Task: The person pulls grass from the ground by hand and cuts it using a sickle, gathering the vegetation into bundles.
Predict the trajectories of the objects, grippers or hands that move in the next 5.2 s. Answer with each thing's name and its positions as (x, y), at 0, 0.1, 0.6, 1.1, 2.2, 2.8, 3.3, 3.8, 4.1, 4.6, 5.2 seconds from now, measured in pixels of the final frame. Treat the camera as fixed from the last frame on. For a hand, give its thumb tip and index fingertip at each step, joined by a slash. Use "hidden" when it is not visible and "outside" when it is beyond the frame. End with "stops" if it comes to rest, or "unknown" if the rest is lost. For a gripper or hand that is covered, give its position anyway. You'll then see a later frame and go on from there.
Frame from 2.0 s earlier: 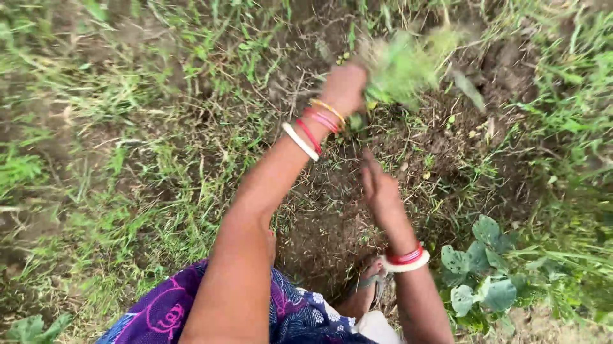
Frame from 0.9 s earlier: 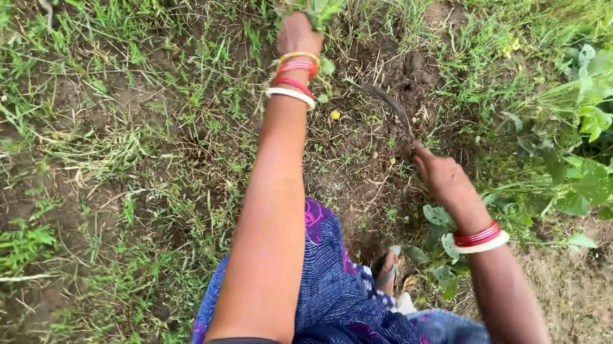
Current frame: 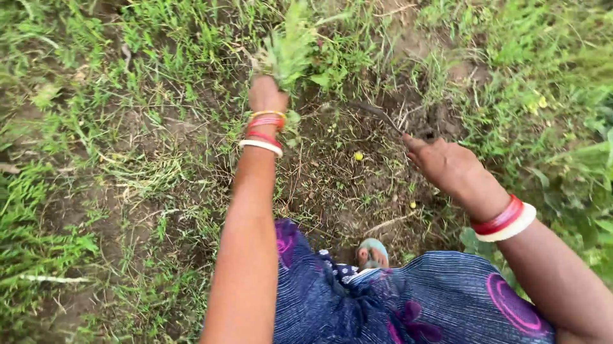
curved metal sickle: (388, 119) (382, 111) (370, 70) hidden (453, 152) (444, 113) (432, 151) (469, 159) (470, 144) (464, 121) (451, 166)
bundle of green grass: (287, 53) (265, 53) (259, 62) (317, 70) (382, 80) (427, 69) (429, 71) (420, 76) (438, 84) (469, 94) (424, 69)
left hand: (286, 98)/(277, 94) (263, 98)/(255, 93) (278, 103)/(264, 91) (334, 107)/(323, 100) (395, 111)/(375, 106) (406, 89)/(410, 76) (404, 95)/(406, 87) (426, 105)/(408, 99) (427, 111)/(417, 106) (436, 97)/(445, 89) (412, 93)/(410, 87)
right hand: (409, 156)/(404, 134) (405, 148)/(399, 126) (389, 102)/(383, 87) (363, 89)/(367, 63) (446, 191)/(450, 176) (439, 146)/(445, 129) (436, 192)/(439, 173) (460, 193)/(462, 180) (461, 177)/(465, 165) (461, 149)/(463, 135) (457, 205)/(445, 203)

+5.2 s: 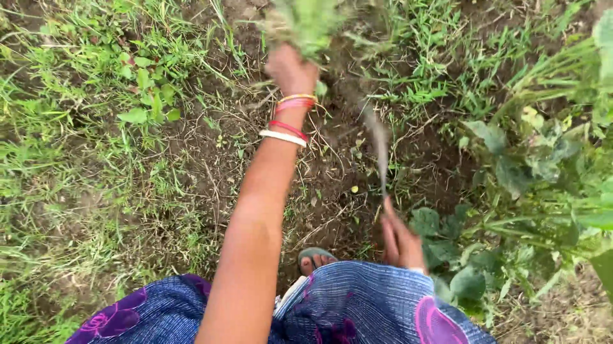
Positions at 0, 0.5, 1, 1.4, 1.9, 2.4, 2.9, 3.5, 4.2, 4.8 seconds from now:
curved metal sickle: (381, 158) (351, 70) (343, 58) (327, 51) (353, 142) (310, 106) (290, 96) (282, 106) (306, 122) (337, 135)
bundle of green grass: (308, 21) (311, 7) (322, 12) (345, 14) (383, 83) (217, 89) (244, 63) (245, 61) (274, 74) (168, 152)
left hand: (308, 63)/(301, 58) (305, 43)/(300, 37) (302, 30)/(299, 26) (318, 24)/(320, 9) (335, 112)/(344, 76) (251, 104)/(236, 101) (268, 92)/(257, 98) (253, 91)/(245, 87) (269, 113)/(265, 103) (202, 158)/(191, 155)
right hand: (390, 220)/(383, 210) (350, 131)/(354, 102) (346, 118)/(349, 89) (328, 91)/(328, 64) (359, 191)/(359, 165) (334, 163)/(330, 137) (321, 144)/(309, 123) (314, 151)/(301, 130) (334, 169)/(325, 147) (359, 200)/(361, 171)

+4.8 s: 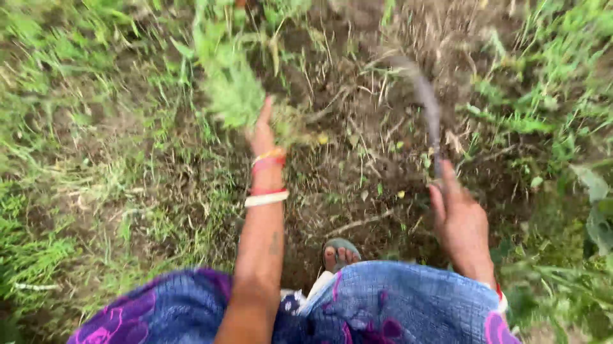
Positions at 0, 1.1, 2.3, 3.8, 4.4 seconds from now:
curved metal sickle: (432, 119) (406, 129) (317, 87) (342, 49) (325, 52)
bundle of green grass: (233, 86) (365, 82) (299, 44) (298, 39) (304, 31)
left hand: (268, 103)/(252, 97) (346, 122)/(343, 110) (287, 79)/(284, 65) (297, 62)/(289, 54) (290, 36)/(288, 27)
right hand: (432, 192)/(445, 162) (416, 194)/(415, 167) (340, 130)/(332, 107) (362, 100)/(356, 72) (348, 98)/(341, 71)

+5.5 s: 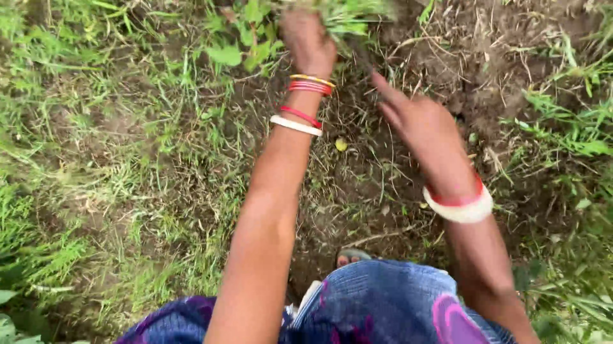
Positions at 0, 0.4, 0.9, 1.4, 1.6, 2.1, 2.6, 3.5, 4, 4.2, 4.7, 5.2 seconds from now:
curved metal sickle: (364, 55) (448, 125) (353, 54) (338, 72) (341, 76) (393, 156) (511, 143) (427, 106) (466, 174) (459, 135) (408, 43) (395, 76)
bundle of green grass: (347, 13) (418, 79) (270, 18) (301, 15) (302, 14) (363, 90) (422, 50) (330, 22) (464, 109) (426, 64) outside outside
left hand: (315, 33)/(315, 31) (373, 71)/(370, 77) (269, 36)/(268, 32) (295, 43)/(294, 34) (297, 54)/(293, 52) (356, 118)/(340, 90) (384, 87)/(387, 61) (352, 49)/(332, 34) (403, 130)/(421, 71) (381, 99)/(386, 69) outside (352, 16)/outside
right hand: (384, 108)/(376, 77) (457, 184)/(461, 151) (378, 119)/(374, 86) (358, 135)/(354, 104) (357, 135)/(354, 107) (415, 215)/(412, 183) (498, 223)/(514, 192) (434, 176)/(439, 146) (459, 232)/(465, 199) (451, 207)/(467, 170) (407, 125)/(413, 90) (396, 150)/(401, 117)

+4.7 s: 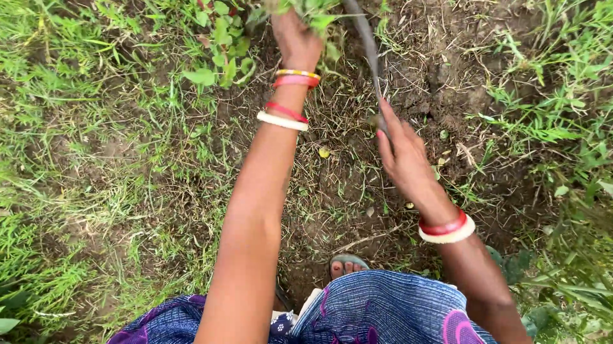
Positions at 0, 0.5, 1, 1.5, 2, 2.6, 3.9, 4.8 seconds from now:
curved metal sickle: (372, 59) (365, 90) (380, 87) (308, 31) (305, 33) (337, 107) (341, 106) (288, 89)
bundle of green grass: (314, 11) (355, 16) (291, 35) (269, 12) (282, 25) (298, 41) hidden (256, 59)
left hand: (312, 24)/(298, 1) (324, 38)/(326, 9) (291, 72)/(286, 64) (267, 21)/(259, 13) (258, 16)/(258, 23) (285, 68)/(266, 50) unknown
right hand: (381, 135)/(382, 102) (375, 160)/(374, 127) (387, 166)/(391, 131) (319, 96)/(320, 60) (319, 94)/(319, 60) (353, 173)/(351, 140) (363, 178)/(360, 146) (309, 140)/(302, 110)

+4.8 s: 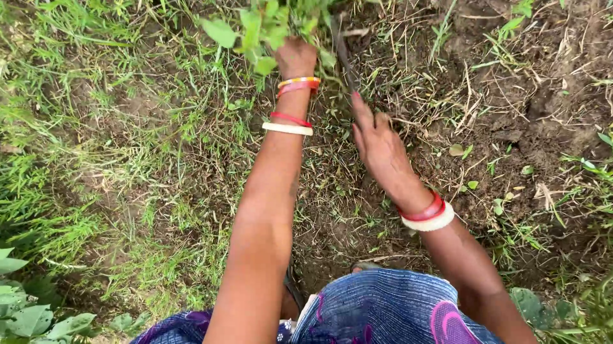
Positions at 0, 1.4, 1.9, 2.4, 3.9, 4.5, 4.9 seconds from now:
curved metal sickle: (346, 65) (339, 73) (318, 77) (314, 97) (423, 107) (433, 83) (441, 92)
bundle of green grass: (302, 17) (266, 52) (267, 9) outside (369, 153) (381, 151) (389, 153)
left hand: (303, 40)/(296, 37) (274, 86)/(270, 94) (281, 40)/(279, 45) (283, 28)/(273, 35) (340, 179)/(342, 170) (346, 179)/(354, 166) (354, 178)/(353, 176)
right hand: (355, 127)/(357, 93) (357, 144)/(355, 109) (329, 125)/(325, 89) (327, 148)/(326, 115) (426, 197)/(437, 166) (431, 182)/(440, 156) (432, 190)/(442, 165)

